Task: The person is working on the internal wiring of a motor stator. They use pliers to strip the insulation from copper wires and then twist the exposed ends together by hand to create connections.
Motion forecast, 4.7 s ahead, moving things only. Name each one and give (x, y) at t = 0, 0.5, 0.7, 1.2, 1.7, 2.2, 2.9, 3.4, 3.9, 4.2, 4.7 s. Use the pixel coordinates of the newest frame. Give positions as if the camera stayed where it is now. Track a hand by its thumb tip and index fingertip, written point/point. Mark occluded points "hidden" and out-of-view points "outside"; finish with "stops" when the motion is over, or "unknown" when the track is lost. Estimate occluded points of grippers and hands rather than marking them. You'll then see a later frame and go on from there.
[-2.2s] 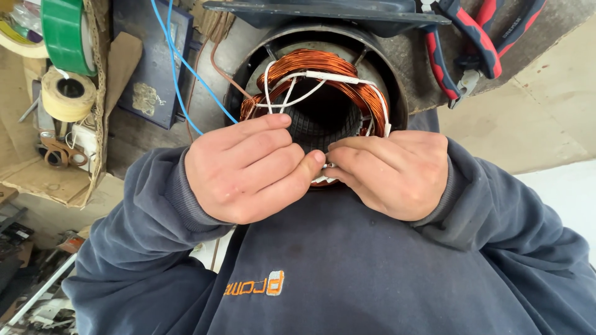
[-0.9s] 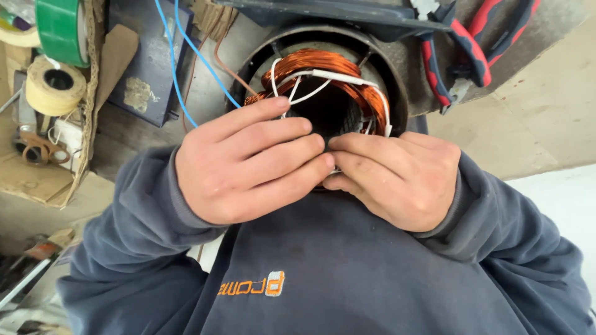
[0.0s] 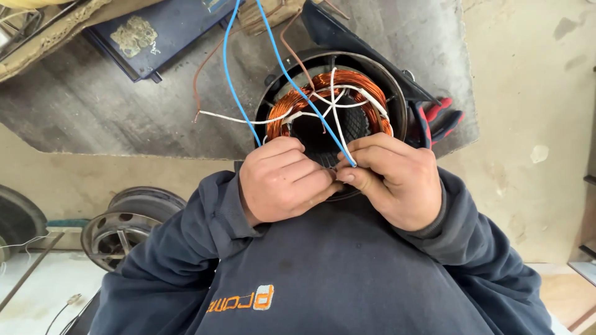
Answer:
blue lead wire with white sleeve: (296, 86) (280, 64) (288, 44) (316, 31) (289, 38) (307, 80) (327, 91) (311, 88) (324, 80) stops
left hand: (341, 185)/(326, 179) (333, 155)/(358, 144) (348, 149)/(372, 146) (355, 152)/(378, 147) (340, 158)/(355, 148) (342, 173)/(361, 168) (331, 182)/(328, 171) (342, 184)/(340, 158) (337, 185)/(339, 163) (340, 183)/(341, 163) (339, 189)/(341, 161)
right hand: (344, 173)/(347, 160) (351, 172)/(358, 155) (355, 174)/(361, 155) (366, 179)/(361, 152) (346, 169)/(359, 160) (348, 172)/(363, 155) (342, 164)/(347, 162) (343, 174)/(350, 160) (350, 168)/(352, 165) (348, 180)/(357, 159) (354, 167)/(354, 162)

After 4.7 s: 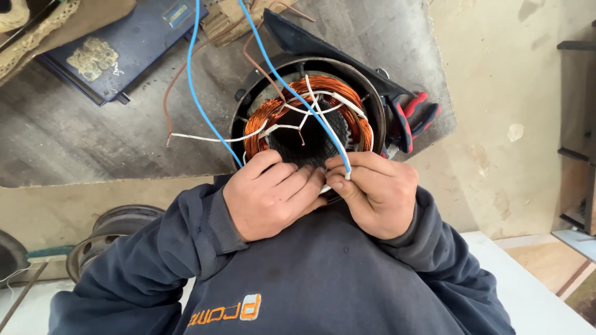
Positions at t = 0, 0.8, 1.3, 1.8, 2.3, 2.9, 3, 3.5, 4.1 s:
blue lead wire with white sleeve: (291, 90) (278, 95) (271, 87) (284, 86) (289, 81) (284, 87) (269, 76) (274, 62) (270, 46)
left hand: (320, 198)/(319, 171) (326, 209)/(323, 172) (331, 219)/(324, 173) (319, 195)/(315, 166) (319, 189)/(318, 166) (326, 171)/(350, 151) (338, 154)/(362, 134) (328, 161)/(344, 141) (323, 146)/(338, 131)
right hand: (333, 174)/(333, 169) (336, 189)/(329, 178) (333, 175)/(327, 169) (340, 174)/(331, 173) (347, 163)/(335, 170) (342, 178)/(341, 155) (338, 179)/(340, 159) (333, 176)/(342, 166) (333, 177)/(334, 158)

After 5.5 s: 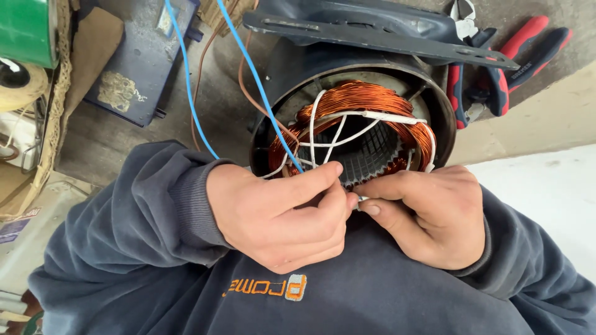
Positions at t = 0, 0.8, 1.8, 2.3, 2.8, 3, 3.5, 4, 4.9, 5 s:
blue lead wire with white sleeve: (261, 88) (250, 68) (233, 70) (238, 61) (239, 64) (252, 67) (282, 68) (240, 87) (245, 74) (243, 67)
left hand: (341, 204)/(325, 191) (325, 197)/(329, 192) (332, 211)/(347, 204) (345, 217)/(368, 207) (382, 220)/(408, 204) (391, 218)/(422, 202) (406, 208)/(453, 195) (383, 217)/(423, 198) (393, 220)/(435, 211) (400, 222)/(434, 211)
right hand: (366, 201)/(366, 191) (365, 202)/(364, 182) (357, 201)/(369, 190) (355, 203)/(373, 188) (371, 197)/(384, 186) (373, 198)/(388, 187) (397, 200)/(419, 179) (382, 190)/(399, 181) (385, 195)/(400, 187) (383, 197)/(405, 178)

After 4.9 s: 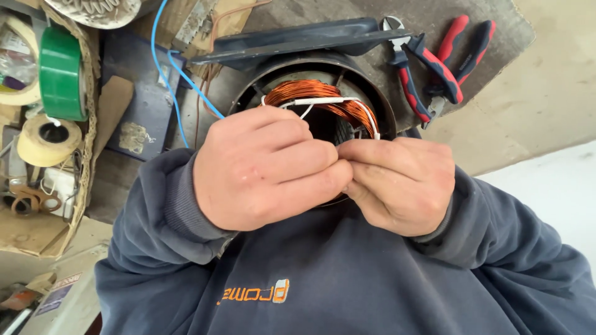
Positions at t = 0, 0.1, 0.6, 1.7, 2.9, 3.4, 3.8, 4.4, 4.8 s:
blue lead wire with white sleeve: (197, 91) (195, 86) (190, 97) (250, 115) (266, 122) (229, 119) (226, 80) (225, 88) (222, 69)
left hand: (328, 182)/(347, 163) (332, 182)/(346, 163) (315, 197)/(324, 181) (304, 242)/(314, 243) (384, 183)/(332, 168) (376, 150)/(337, 144) (365, 154)/(326, 142) (352, 163)/(324, 142) (355, 157)/(323, 142)
right hand: (338, 175)/(344, 164) (336, 177)/(346, 155) (349, 173)/(350, 164) (355, 168)/(347, 167) (373, 156)/(330, 159) (348, 151)/(332, 157) (332, 114)/(315, 132) (335, 143)/(321, 143) (332, 124)/(319, 125)

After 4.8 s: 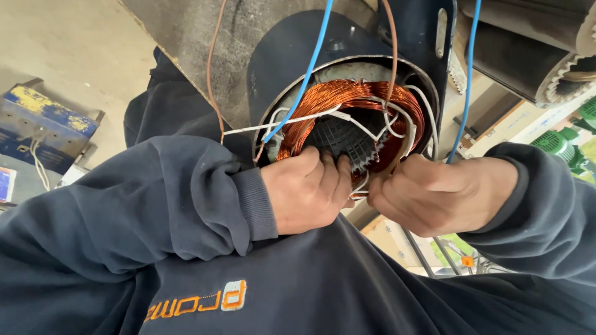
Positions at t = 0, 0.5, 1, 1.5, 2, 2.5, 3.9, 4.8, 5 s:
blue lead wire with white sleeve: (468, 82) (462, 72) (466, 79) (457, 87) (460, 97) (460, 87) (471, 138) (475, 116) (466, 122)
left hand: (341, 193)/(339, 156) (341, 193)/(338, 156) (333, 189)/(338, 155) (341, 193)/(338, 156) (330, 190)/(334, 158) (327, 190)/(333, 158) (357, 212)/(363, 175) (408, 198)/(405, 189) (409, 192)/(408, 187)
right hand: (397, 179)/(392, 167) (393, 187)/(410, 159) (404, 178)/(392, 158) (391, 183)/(377, 162) (408, 174)/(382, 164) (395, 198)/(370, 170) (468, 189)/(456, 171) (446, 193)/(445, 192) (445, 197)/(449, 191)

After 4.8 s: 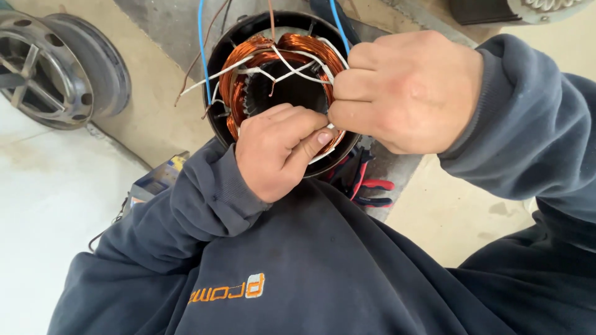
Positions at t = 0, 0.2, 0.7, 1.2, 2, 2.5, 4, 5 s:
motor stator with copper windings: (282, 91) (282, 91) (282, 91) (282, 91) (282, 91) (282, 91) (294, 100) (296, 100)
blue lead wire with white sleeve: (340, 28) (331, 35) (345, 42) (361, 55) (363, 56) (363, 61) (351, 122) (352, 123)
left hand: (331, 138)/(329, 130) (331, 132)/(329, 126) (325, 136)/(320, 128) (306, 140)/(311, 128) (326, 151)/(325, 140) (324, 150)/(317, 143) (266, 178)/(285, 165) (275, 181)/(312, 172)
right hand: (364, 124)/(349, 115) (358, 126)/(348, 111) (344, 128)/(345, 115) (345, 133)/(336, 119) (350, 134)/(346, 125) (350, 138)/(339, 125) (307, 211)/(306, 200) (297, 174)/(313, 173)

